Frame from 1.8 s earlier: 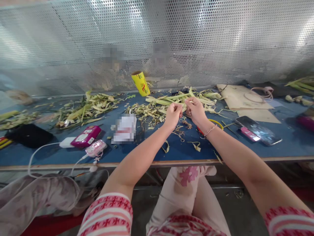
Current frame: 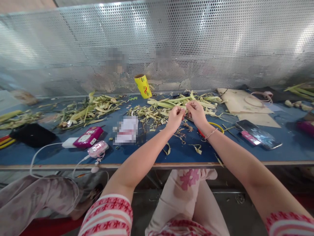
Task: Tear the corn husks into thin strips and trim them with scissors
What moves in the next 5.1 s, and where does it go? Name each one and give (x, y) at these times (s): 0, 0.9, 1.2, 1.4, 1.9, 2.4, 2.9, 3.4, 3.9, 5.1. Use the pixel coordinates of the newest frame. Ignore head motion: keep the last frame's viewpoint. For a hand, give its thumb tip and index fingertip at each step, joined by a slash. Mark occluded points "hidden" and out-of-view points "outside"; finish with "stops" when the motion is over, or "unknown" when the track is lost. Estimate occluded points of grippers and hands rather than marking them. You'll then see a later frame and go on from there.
left hand: (186, 108)/(183, 112) (180, 106)/(177, 110) (177, 107)/(176, 109) (177, 108)/(176, 110) unknown
right hand: (184, 103)/(188, 106) (185, 101)/(189, 105) (185, 106)/(187, 106) (182, 111)/(181, 106) (182, 109)/(181, 110) (184, 107)/(184, 109) (182, 105)/(185, 107) (183, 105)/(183, 107) (182, 108)/(180, 109) (184, 104)/(184, 106)

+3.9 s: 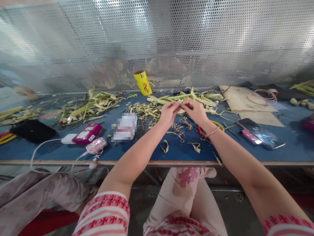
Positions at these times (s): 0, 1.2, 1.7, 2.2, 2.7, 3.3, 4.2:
left hand: (180, 102)/(178, 103) (182, 106)/(182, 107) (182, 106)/(181, 108) (183, 110)/(182, 111) (182, 110)/(182, 111) (182, 102)/(181, 108) (184, 107)/(182, 108)

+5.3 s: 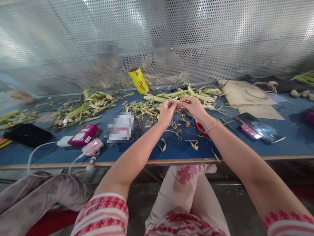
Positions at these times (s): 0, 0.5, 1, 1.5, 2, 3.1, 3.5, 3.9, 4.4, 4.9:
left hand: (177, 102)/(175, 103) (177, 101)/(176, 102) (180, 101)/(178, 101) (179, 107)/(181, 103) stops

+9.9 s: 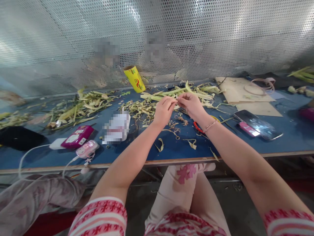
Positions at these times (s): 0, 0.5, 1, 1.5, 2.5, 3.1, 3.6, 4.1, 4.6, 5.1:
left hand: (176, 102)/(177, 104) (175, 100)/(175, 101) (175, 99)/(175, 101) (175, 100)/(176, 102) (174, 100)/(175, 101) (176, 101)/(176, 103) (176, 101)/(172, 96) (173, 97)/(173, 98) stops
right hand: (173, 97)/(179, 98) (175, 95)/(177, 96) (175, 97)/(177, 97) (175, 98)/(175, 97) (176, 98)/(176, 99) (176, 98)/(177, 98) (177, 99)/(176, 96) (177, 99)/(176, 97) stops

